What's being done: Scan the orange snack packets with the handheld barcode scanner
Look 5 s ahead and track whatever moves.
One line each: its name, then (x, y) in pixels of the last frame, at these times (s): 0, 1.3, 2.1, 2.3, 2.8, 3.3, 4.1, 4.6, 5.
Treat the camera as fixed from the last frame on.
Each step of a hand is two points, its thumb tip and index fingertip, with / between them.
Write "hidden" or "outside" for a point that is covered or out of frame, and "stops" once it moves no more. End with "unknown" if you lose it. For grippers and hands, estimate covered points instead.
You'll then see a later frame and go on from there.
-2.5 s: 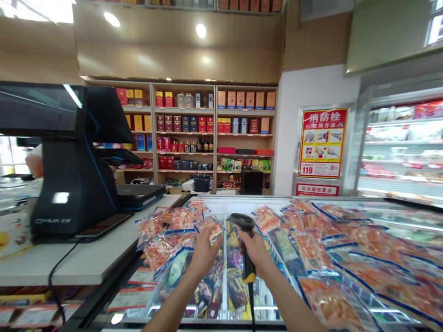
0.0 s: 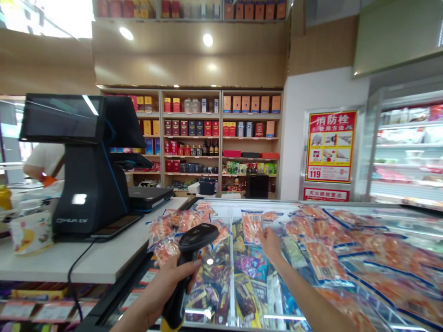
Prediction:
black and yellow handheld barcode scanner: (187, 266) (170, 263) (169, 257) (183, 251) (194, 247) (199, 261) (210, 262) (213, 247) (221, 253)
orange snack packet: (252, 227) (239, 236) (208, 224) (215, 245) stops
orange snack packet: (270, 217) (270, 217) (270, 217) (270, 217) (262, 221) (254, 226) (258, 217) (258, 218) (237, 224)
left hand: (203, 258)/(199, 266) (190, 250)/(182, 261) (183, 251)/(179, 263) (195, 250)/(190, 260) (206, 246)/(201, 258) (213, 251)/(207, 260) (223, 252)/(218, 263) (227, 240)/(220, 248) (234, 246)/(228, 250)
right hand: (260, 230)/(262, 236) (249, 232)/(250, 239) (215, 227)/(217, 234) (231, 220)/(232, 226) unknown

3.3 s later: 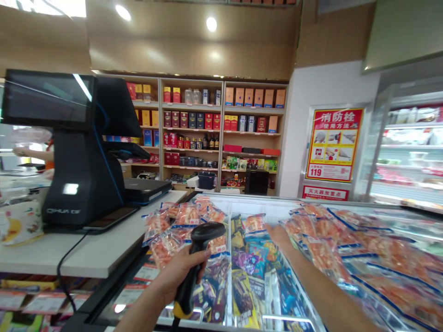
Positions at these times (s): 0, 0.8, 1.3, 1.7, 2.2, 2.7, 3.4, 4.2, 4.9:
black and yellow handheld barcode scanner: (197, 261) (208, 263) (212, 245) (220, 252) (231, 269) (233, 272) (231, 269) (225, 272) (230, 258)
orange snack packet: (254, 223) (260, 215) (259, 216) (237, 221) stops
orange snack packet: (344, 312) (344, 312) (344, 312) (344, 312) (344, 312) (283, 260) (281, 225) (273, 224) (278, 222)
left hand: (212, 250)/(205, 259) (224, 253)/(217, 264) (227, 239)/(220, 247) (234, 245)/(228, 249) (245, 262)/(240, 267) (247, 265)/(242, 269) (246, 268)/(239, 273) (241, 268)/(234, 269) (245, 251)/(239, 256)
right hand: (267, 227)/(270, 234) (271, 227)/(268, 228) (269, 228)/(266, 229) (244, 228)/(242, 229) (316, 290)/(309, 264) (294, 249)/(288, 241) (285, 226)/(287, 232) (277, 225)/(278, 230) (280, 222)/(281, 227)

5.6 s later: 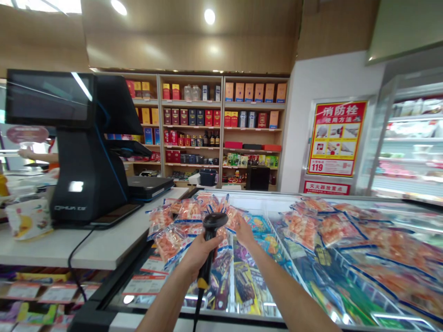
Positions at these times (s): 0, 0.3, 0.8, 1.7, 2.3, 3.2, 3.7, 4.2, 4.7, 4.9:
black and yellow handheld barcode scanner: (210, 242) (226, 245) (242, 240) (242, 254) (221, 243) (210, 244) (241, 245) (246, 244) (243, 246) (245, 248)
orange snack packet: (233, 218) (243, 217) (243, 217) (243, 217) hidden hidden hidden hidden hidden hidden
orange snack packet: (301, 229) (301, 229) (301, 227) (289, 213) (271, 215) (237, 229) hidden hidden hidden hidden
orange snack packet: hidden hidden hidden hidden (304, 217) (304, 217) (303, 215) (300, 215) (283, 217) (281, 218)
left hand: (224, 235)/(218, 242) (240, 239)/(233, 244) (254, 236)/(249, 242) (258, 253)/(250, 258) (236, 239)/(230, 245) (226, 239)/(220, 245) (256, 239)/(249, 245) (262, 239)/(255, 243) (258, 241)/(251, 245) (261, 243)/(253, 246)
right hand: (239, 225)/(239, 215) (260, 222)/(260, 214) (305, 230)/(312, 227) (294, 216)/(297, 211) (276, 218)/(278, 212) (247, 223)/(249, 215) (308, 218)/(312, 217) (297, 223)/(302, 221) (282, 226)/(285, 226) (281, 225)/(284, 226)

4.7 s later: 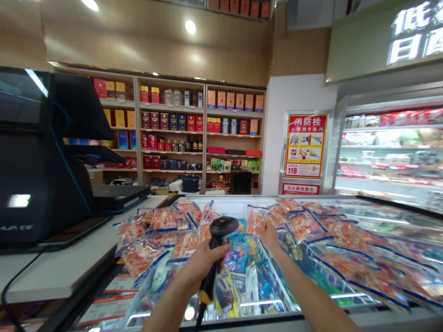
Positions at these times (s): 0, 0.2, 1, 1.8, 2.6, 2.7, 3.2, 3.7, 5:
black and yellow handheld barcode scanner: (216, 251) (218, 253) (222, 250) (170, 243) (154, 251) (172, 248) (207, 250) (210, 254) (194, 252)
orange snack packet: (257, 219) (256, 220) (251, 217) (232, 208) (192, 219) (196, 215) hidden hidden hidden
orange snack packet: hidden hidden (270, 221) (270, 221) (270, 221) (270, 221) (265, 224) (259, 224) (240, 212)
left hand: (231, 244)/(225, 249) (232, 246)/(226, 250) (239, 247)/(232, 250) (187, 235)/(180, 245) (171, 240)/(165, 250) (187, 240)/(182, 250) (222, 244)/(214, 246) (226, 248)/(218, 248) (209, 243)/(205, 247)
right hand: (258, 228)/(261, 228) (257, 228)/(260, 228) (254, 226)/(255, 224) (236, 215)/(238, 214) (213, 214)/(217, 212) (235, 216)/(239, 211) (263, 227)/(263, 231) (263, 225)/(264, 228) (249, 216)/(248, 215)

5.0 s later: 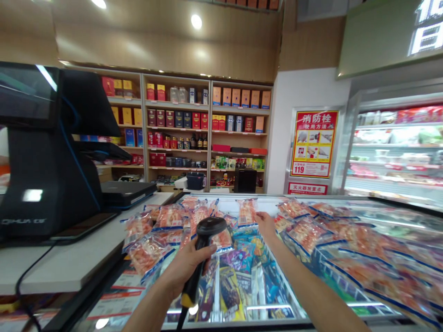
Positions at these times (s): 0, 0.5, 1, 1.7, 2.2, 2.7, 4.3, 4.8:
black and yellow handheld barcode scanner: (201, 252) (193, 254) (192, 249) (210, 254) (213, 258) (214, 259) (208, 264) (195, 249)
orange snack packet: (247, 211) (229, 222) (217, 218) hidden hidden hidden hidden hidden
orange snack packet: (282, 223) (282, 223) (282, 223) (266, 231) (271, 239) (266, 220) (258, 213) (246, 213)
left hand: (217, 244)/(212, 248) (210, 245)/(204, 257) (207, 242)/(201, 247) (226, 247)/(218, 250) (229, 250)/(221, 255) (229, 253)/(222, 262) (222, 257)/(220, 262) (211, 244)/(205, 247)
right hand: (256, 215)/(255, 214) (223, 230)/(239, 214) (209, 222)/(219, 211) (267, 231)/(266, 234) (258, 251)/(263, 233) (270, 231)/(271, 233) (264, 224)/(264, 225) (252, 222)/(255, 223)

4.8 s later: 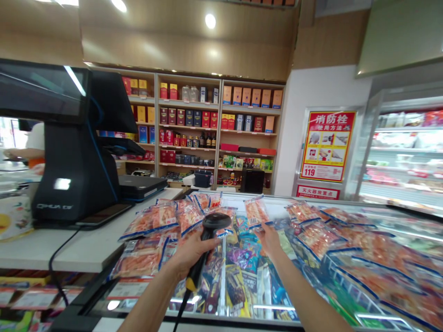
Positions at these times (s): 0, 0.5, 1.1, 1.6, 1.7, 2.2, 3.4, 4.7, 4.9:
black and yellow handheld barcode scanner: (206, 243) (198, 239) (225, 218) (225, 229) (226, 229) (233, 234) (173, 232) (220, 242) (224, 243)
orange snack packet: (257, 212) (233, 217) (243, 217) hidden hidden hidden hidden hidden hidden
orange snack packet: (319, 238) (319, 238) (327, 235) (317, 236) (316, 236) (286, 211) (225, 210) (248, 249) (248, 249)
orange snack packet: hidden hidden hidden hidden hidden hidden (320, 233) (318, 233) (308, 231)
left hand: (222, 239)/(215, 242) (208, 237)/(205, 237) (229, 217)/(231, 223) (228, 221)/(233, 231) (229, 222)/(234, 232) (235, 227)/(238, 244) (182, 222)/(182, 235) (226, 233)/(226, 249) (229, 233)/(230, 250)
right hand: (261, 222)/(263, 223) (246, 223)/(248, 219) (307, 230)/(315, 224) unknown

